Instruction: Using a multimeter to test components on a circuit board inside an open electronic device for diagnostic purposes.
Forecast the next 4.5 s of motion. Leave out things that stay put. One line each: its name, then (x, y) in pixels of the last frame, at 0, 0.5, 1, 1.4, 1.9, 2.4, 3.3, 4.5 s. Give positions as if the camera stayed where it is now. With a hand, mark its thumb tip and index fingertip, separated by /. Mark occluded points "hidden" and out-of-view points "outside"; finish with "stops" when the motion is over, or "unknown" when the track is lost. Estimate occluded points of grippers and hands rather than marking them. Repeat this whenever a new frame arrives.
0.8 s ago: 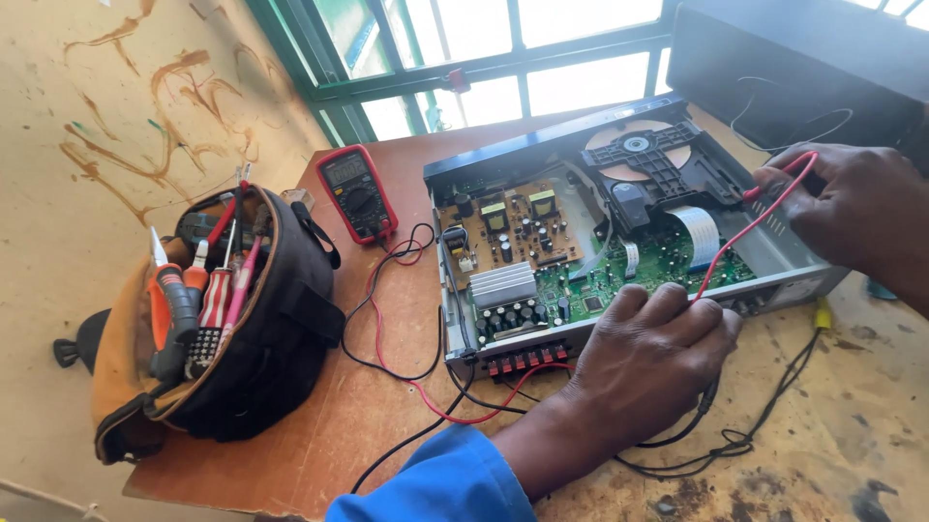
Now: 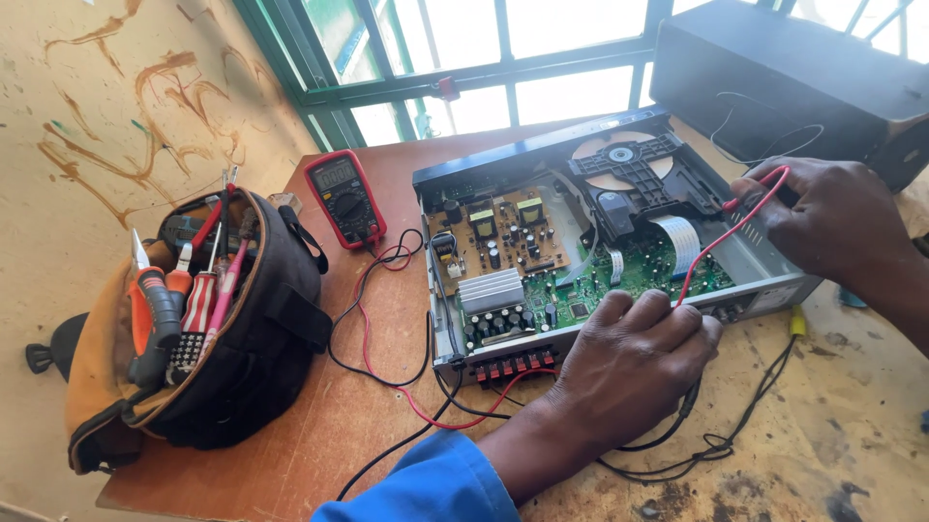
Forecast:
red multimeter probe with lead: (740, 202) (833, 136) (604, 112) (569, 165) (571, 199) (570, 197) (561, 187) (566, 185)
black multimeter probe with lead: (691, 394) (557, 310) (417, 221) (441, 248) (466, 249) stops
left hand: (696, 338)/(709, 323) (661, 292)/(660, 258) (451, 206)/(459, 204) (478, 243)/(478, 246) (482, 252)/(483, 267) (479, 258)/(480, 270) stops
right hand: (750, 192)/(746, 189) (829, 119)/(817, 134) (584, 115)/(590, 121) (546, 165)/(559, 166) (557, 195)/(562, 191) (552, 206)/(563, 196) (554, 208)/(563, 200) (551, 207)/(566, 206)

